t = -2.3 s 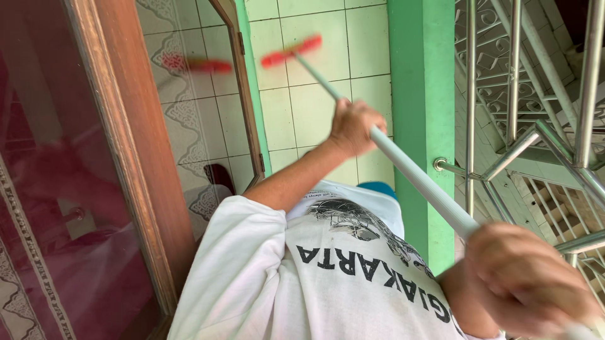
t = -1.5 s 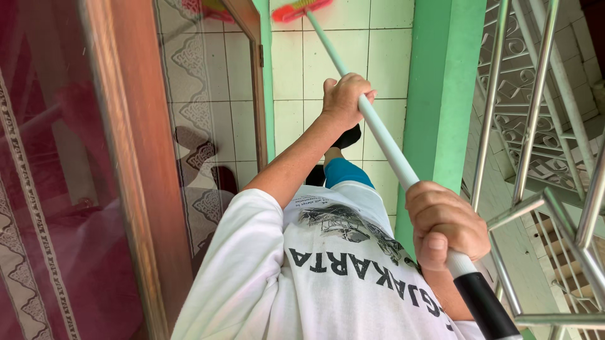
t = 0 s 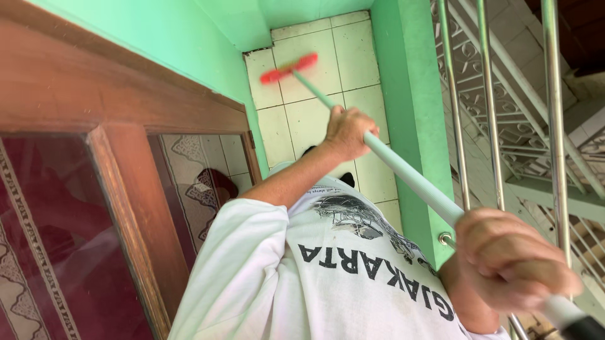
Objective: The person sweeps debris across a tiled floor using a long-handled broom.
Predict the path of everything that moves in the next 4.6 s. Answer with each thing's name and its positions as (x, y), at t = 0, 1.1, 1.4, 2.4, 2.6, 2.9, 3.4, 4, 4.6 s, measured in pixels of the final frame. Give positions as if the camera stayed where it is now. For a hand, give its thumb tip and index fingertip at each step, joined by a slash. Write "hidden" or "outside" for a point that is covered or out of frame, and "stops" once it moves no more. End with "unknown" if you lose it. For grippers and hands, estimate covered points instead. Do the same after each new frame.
long-handled broom with red head: (374, 144) (415, 132) (413, 155) (354, 163) (370, 189) (376, 184) (394, 177) (400, 138) (405, 119)
left hand: (373, 135)/(368, 142) (405, 135)/(402, 139) (402, 156)/(401, 158) (342, 167)/(343, 164) (361, 191)/(358, 191) (367, 186)/(361, 186) (381, 177)/(381, 178) (393, 143)/(392, 139) (393, 122)/(390, 122)
right hand: (543, 296)/(514, 273) (510, 269)/(488, 271) (494, 286)/(479, 296) (439, 293)/(424, 290) outside outside outside (491, 339)/(472, 311) (486, 264)/(457, 249)

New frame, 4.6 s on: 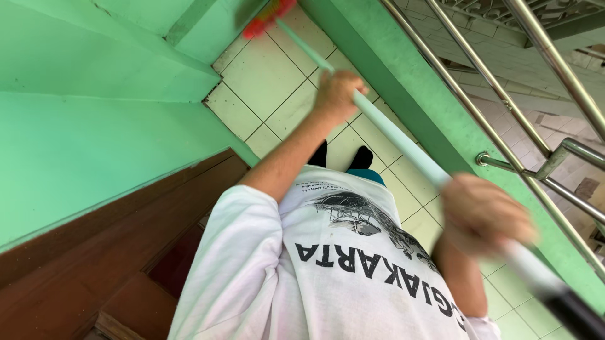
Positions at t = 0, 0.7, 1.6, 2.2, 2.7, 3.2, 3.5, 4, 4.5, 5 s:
long-handled broom with red head: (365, 105) (325, 116) (375, 169) (398, 193) (415, 194) (405, 173) (425, 203) (445, 231) (452, 236) (421, 225)
pile of dark dust and debris: (351, 89) (351, 89) (351, 89) (351, 89) (351, 89) (351, 89) (365, 96) (395, 129) (386, 134) (376, 138)
left hand: (362, 98)/(359, 99) (324, 94)/(319, 96) (377, 155)/(365, 160) (393, 180)/(380, 182) (393, 182)/(398, 182) (384, 162)/(384, 164) (405, 196)/(403, 194) (425, 216)/(414, 216) (421, 225)/(417, 222) (401, 210)/(395, 211)
right hand: (507, 245)/(475, 229) (412, 206)/(405, 201) (532, 319)/(535, 310) outside outside (507, 309)/(511, 318) outside outside outside outside

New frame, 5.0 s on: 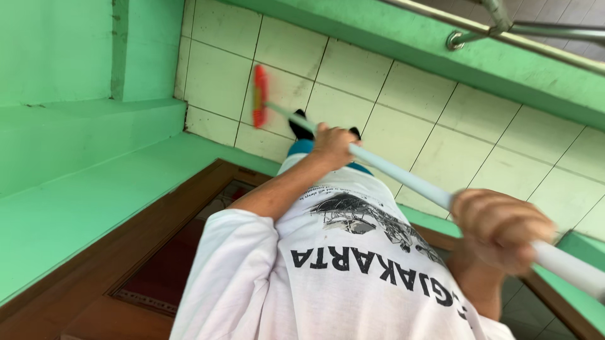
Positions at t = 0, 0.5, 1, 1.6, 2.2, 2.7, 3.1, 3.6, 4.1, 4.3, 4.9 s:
long-handled broom with red head: (362, 154) (366, 141) (363, 172) (364, 180) (441, 168) (404, 159) (310, 137) (284, 152) (318, 152) (319, 163) (353, 176)
pile of dark dust and debris: (299, 90) (299, 90) (327, 59) (341, 65) (359, 67) (348, 75) (347, 82) stops
left hand: (360, 146)/(357, 150) (362, 146)/(363, 147) (359, 177)/(361, 177) (363, 182)/(359, 182) (429, 173)/(429, 169) (412, 146)/(415, 148) (326, 114)/(325, 114) (304, 120)/(304, 124) (326, 117)/(330, 122) (326, 126)/(327, 130) (355, 137)/(355, 140)
right hand: (531, 252)/(504, 246) (504, 276)/(485, 265) (414, 332)/(412, 324) (392, 336)/outside outside/(599, 332) outside/(596, 286) (430, 245)/(432, 224) (380, 222)/(388, 204) (472, 217)/(485, 194) (432, 227)/(442, 200) (522, 227)/(518, 200)

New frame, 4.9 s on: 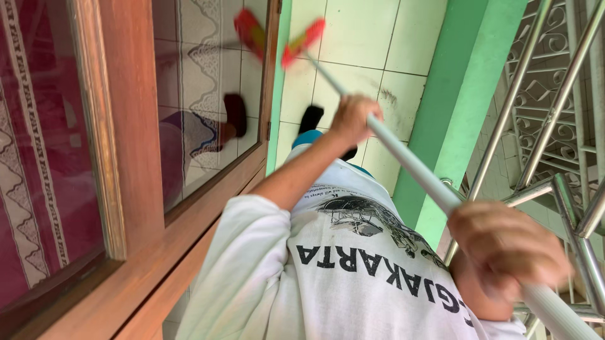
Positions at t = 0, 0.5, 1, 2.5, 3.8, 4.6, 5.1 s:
long-handled broom with red head: (377, 127) (368, 155) (354, 190) (400, 290) (417, 299) (376, 288) (339, 277)
pile of dark dust and debris: (389, 100) (389, 100) (389, 100) (360, 159) (303, 253) stops
left hand: (378, 122)/(377, 123) (377, 129)/(370, 132) (369, 163)/(367, 166) (413, 264)/(398, 263) (424, 264)/(417, 264) (389, 243)/(381, 246) (357, 228)/(349, 231)
right hand: (504, 282)/(492, 271) (458, 331)/(448, 310) outside outside outside outside outside

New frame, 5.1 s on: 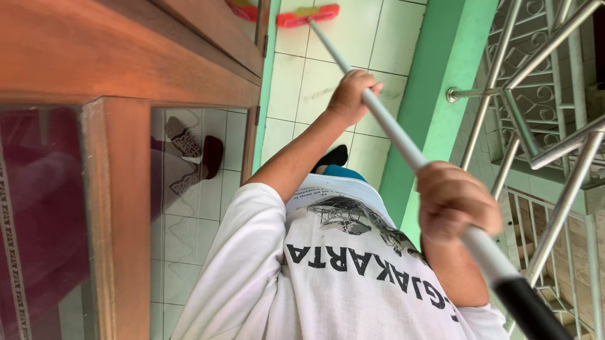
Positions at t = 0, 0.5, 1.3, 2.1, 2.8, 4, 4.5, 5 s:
long-handled broom with red head: (373, 104) (371, 135) (346, 143) (405, 214) (426, 250) (388, 239) (379, 247) (361, 246)
pile of dark dust and debris: (323, 93) (323, 93) (323, 93) (337, 115) (343, 118) (326, 176) (318, 218) (305, 264)
left hand: (379, 93)/(371, 98) (381, 119)/(373, 126) (355, 124)/(353, 130) (411, 206)/(404, 206) (430, 243)/(419, 240) (395, 220)/(388, 223) (390, 214)/(378, 218) (373, 210)/(363, 215)
right hand: (462, 223)/(452, 212) (464, 274)/(459, 273) (423, 264)/(416, 257) outside outside outside outside outside

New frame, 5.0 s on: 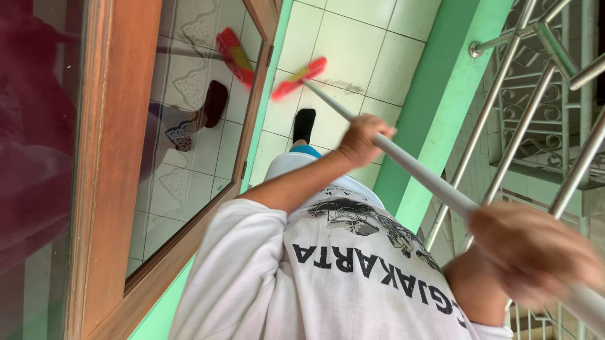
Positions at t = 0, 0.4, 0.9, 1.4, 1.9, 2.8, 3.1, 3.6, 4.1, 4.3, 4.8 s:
long-handled broom with red head: (386, 144) (377, 138) (379, 152) (373, 169) (400, 203) (405, 245) (413, 197) (414, 257) (393, 252) (392, 212) (372, 204)
pile of dark dust and debris: (345, 86) (345, 86) (345, 86) (345, 86) (345, 86) (338, 141) (343, 131) (343, 131) (331, 134) (322, 135) (322, 135)
left hand: (392, 134)/(381, 139) (385, 121)/(375, 128) (388, 130)/(376, 136) (387, 153)/(377, 159) (405, 191)/(401, 191) (411, 231)/(399, 231) (419, 180)/(413, 179) (419, 250)/(409, 246) (399, 240)/(386, 237) (401, 200)/(394, 200) (382, 187)/(379, 188)
right hand: (530, 271)/(517, 273) (509, 254)/(488, 249) (481, 295)/(461, 278) (450, 329)/(442, 310) outside outside (433, 331)/(425, 320) outside outside outside outside

